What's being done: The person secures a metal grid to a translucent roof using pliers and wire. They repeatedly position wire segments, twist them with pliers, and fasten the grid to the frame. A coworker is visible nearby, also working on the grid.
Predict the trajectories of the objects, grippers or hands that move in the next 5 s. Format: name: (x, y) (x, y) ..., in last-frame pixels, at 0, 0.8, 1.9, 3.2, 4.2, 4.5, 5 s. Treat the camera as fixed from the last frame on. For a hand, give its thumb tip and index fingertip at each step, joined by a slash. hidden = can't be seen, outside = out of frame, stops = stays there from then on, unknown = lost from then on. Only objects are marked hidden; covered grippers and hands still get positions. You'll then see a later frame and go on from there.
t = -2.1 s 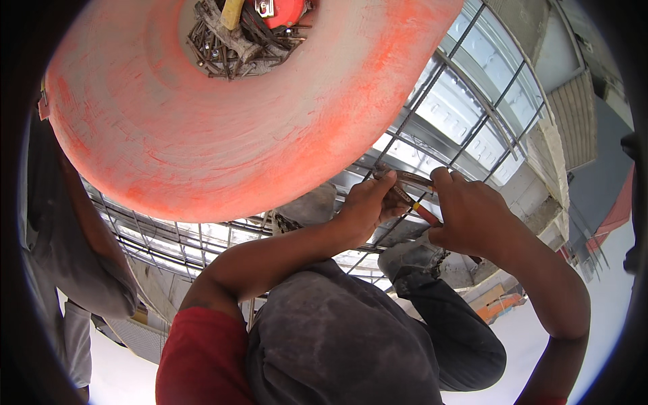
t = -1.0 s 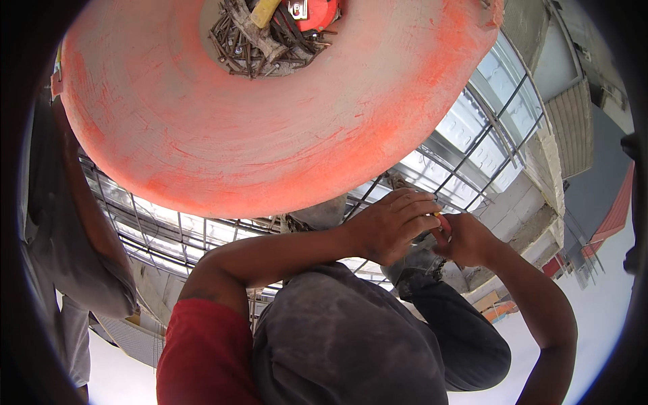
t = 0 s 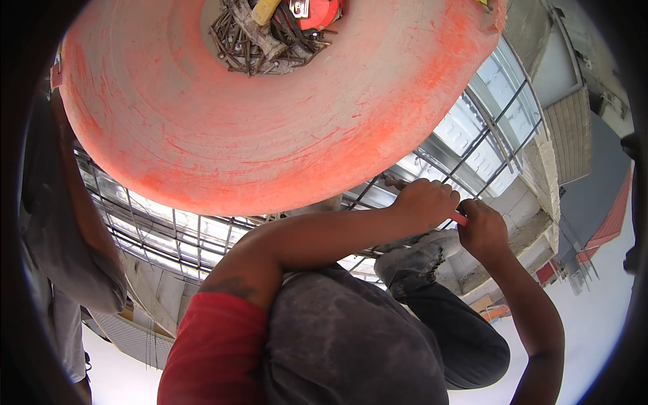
pliers with red and yellow handles: (446, 211) (448, 203) (439, 221) (448, 208) (419, 191) (420, 189) (415, 183)
left hand: (442, 209)/(443, 201) (451, 205)/(462, 177) (436, 230)/(455, 204) (451, 218)/(463, 184) (453, 215)/(461, 203) (448, 220)/(459, 208) (452, 205)/(453, 197)
right hand: (465, 218)/(464, 211) (468, 211)/(470, 197) (439, 232)/(441, 252) (479, 212)/(475, 194) (471, 228)/(468, 209) (473, 235)/(471, 225) (483, 214)/(473, 210)

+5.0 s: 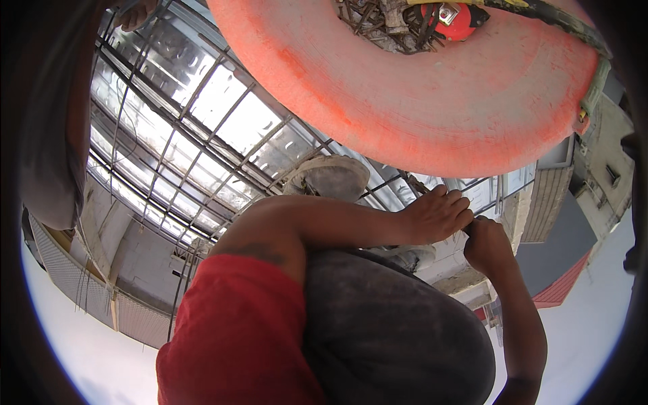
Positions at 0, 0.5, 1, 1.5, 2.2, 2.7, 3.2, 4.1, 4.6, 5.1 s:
pliers with red and yellow handles: (425, 193) (423, 193) (445, 215) (471, 208) (473, 211) (432, 203) (476, 217) (461, 243) (438, 257) (433, 212)
thin tie wire: hidden hidden hidden (460, 266) (461, 266) (563, 229) (558, 253) (544, 294) (444, 343) hidden
left hand: (452, 222)/(456, 216) (443, 227)/(453, 219) (448, 223)/(461, 211) (471, 188)/(473, 176) (457, 211)/(476, 190) (454, 233)/(465, 221) (463, 204)/(475, 188) (441, 241)/(468, 234) (434, 254)/(421, 229) (420, 216)/(409, 189)
right hand: (474, 237)/(465, 232) (466, 238)/(460, 233) (459, 247)/(455, 251) (504, 211)/(504, 181) (493, 218)/(493, 212) (467, 255)/(460, 260) (479, 222)/(497, 198) (470, 269)/(460, 267) (456, 292)/(447, 269) (449, 241)/(450, 236)

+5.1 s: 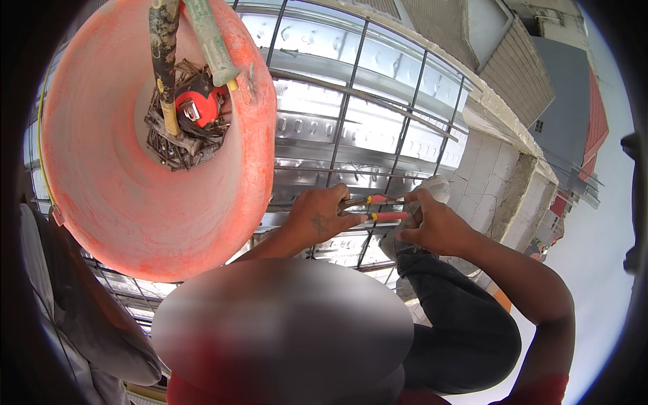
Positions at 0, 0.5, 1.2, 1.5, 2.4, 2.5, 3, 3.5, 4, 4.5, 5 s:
pliers with red and yellow handles: (373, 208) (357, 201) (359, 200) (350, 196) (344, 196) (354, 206) (333, 212) (319, 219) (325, 227) stops
orange plastic bucket with tools: (159, 140) (159, 140) (159, 140) (159, 140) (159, 140) (159, 140) (159, 140) (159, 140) (159, 140) (141, 146) (142, 262)
thin tie wire: hidden hidden (401, 208) (379, 233) (471, 154) (461, 155) (410, 223) (500, 216) (475, 152) (449, 113) (439, 103)
long thin steel rod: (354, 93) (354, 93) (354, 93) (354, 93) (354, 93) (354, 93) (354, 93) (354, 93) (354, 93) (354, 93) (245, 71)
left hand: (361, 221)/(340, 207) (351, 223)/(342, 198) (346, 206)/(345, 186) (320, 193)/(324, 181) (354, 183)/(348, 187) (370, 190)/(363, 198) (352, 195)/(347, 195) (349, 223)/(337, 212) (328, 218)/(308, 189) (186, 239)/(187, 227) (200, 323)/(191, 305)
right hand: (404, 220)/(411, 210) (391, 185)/(394, 187) (404, 201)/(399, 197) (402, 241)/(399, 244) (513, 186)/(504, 205) (498, 172)/(497, 188) (418, 220)/(427, 220) (444, 185)/(448, 186) (449, 172)/(458, 177) (441, 135)/(445, 126) (429, 128)/(431, 116)

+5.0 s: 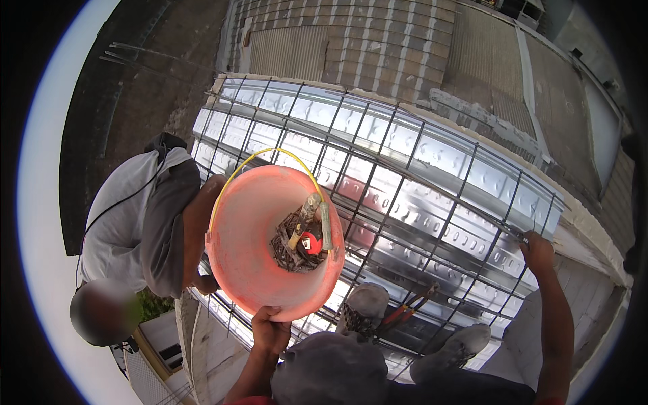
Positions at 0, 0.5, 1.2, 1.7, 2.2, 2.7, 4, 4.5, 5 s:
thin tie wire: (534, 223) (531, 229) (523, 235) (506, 231) (507, 233) (511, 250) hidden hidden (523, 235)
long thin steel rod: (390, 167) (390, 167) (402, 168) (414, 176) (470, 201) (391, 160) (386, 156) (396, 141) (459, 171)
left hand: (276, 309)/(279, 296) (278, 307)/(284, 298) (286, 314)/(317, 314) (435, 312)/(404, 291) (466, 227)/(460, 204) (506, 233)/(506, 233) (460, 202)/(459, 193) (462, 195)/(470, 185) (507, 216)/(503, 201)
right hand: (522, 246)/(526, 235) (528, 239)/(531, 235) (527, 231)/(529, 230) (518, 228)/(519, 228) (515, 230)/(519, 231) (523, 244)/(526, 244) (530, 225)/(532, 223) (530, 221)/(533, 218) (523, 223)/(527, 222)

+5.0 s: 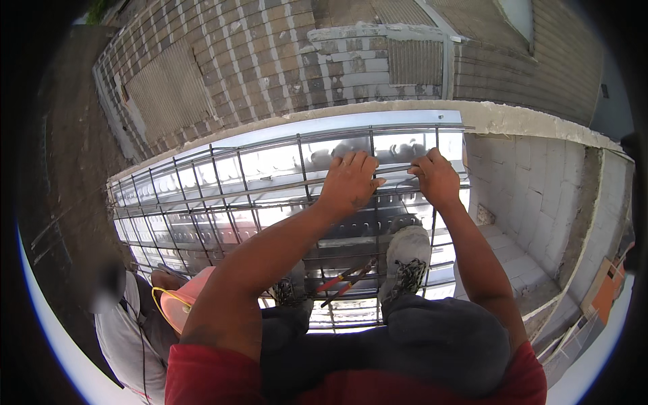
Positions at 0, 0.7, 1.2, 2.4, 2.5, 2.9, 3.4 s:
thin tie wire: (417, 182) (417, 207) (448, 226) (432, 264) (423, 266) (435, 245) (447, 211)
long thin steel rod: (283, 186) (265, 190) (283, 187) (242, 205) (244, 205) (286, 188) (289, 188)
left hand: (379, 182)/(368, 167) (392, 174)/(387, 171) (388, 173)/(389, 170) (392, 176)/(398, 168) (393, 177)/(399, 168) (391, 173)/(393, 170) (389, 172)/(389, 169)
right hand: (412, 170)/(417, 166) (416, 173)/(420, 166) (453, 180)/(443, 173) (434, 257)/(434, 254) (431, 271)/(431, 267) (412, 292)/(407, 292) (454, 202)/(451, 201)

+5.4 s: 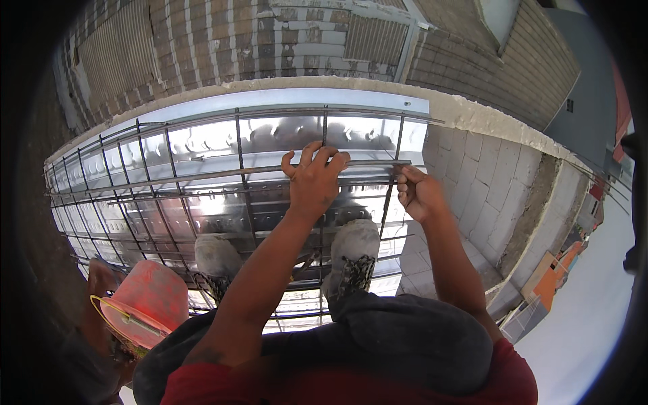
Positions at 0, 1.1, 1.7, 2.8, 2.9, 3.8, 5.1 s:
left hand: (338, 164)/(344, 161) (389, 173)/(378, 155) (392, 170)/(383, 152) (391, 170)/(387, 152) (391, 169)/(389, 152) (382, 173)/(393, 161) (403, 169)/(393, 164)
right hand: (405, 167)/(399, 167) (400, 162)/(397, 172) (402, 172)/(399, 180) (407, 181)/(401, 172) (406, 179)/(402, 172) (410, 178)/(402, 179) (403, 169)/(403, 176)

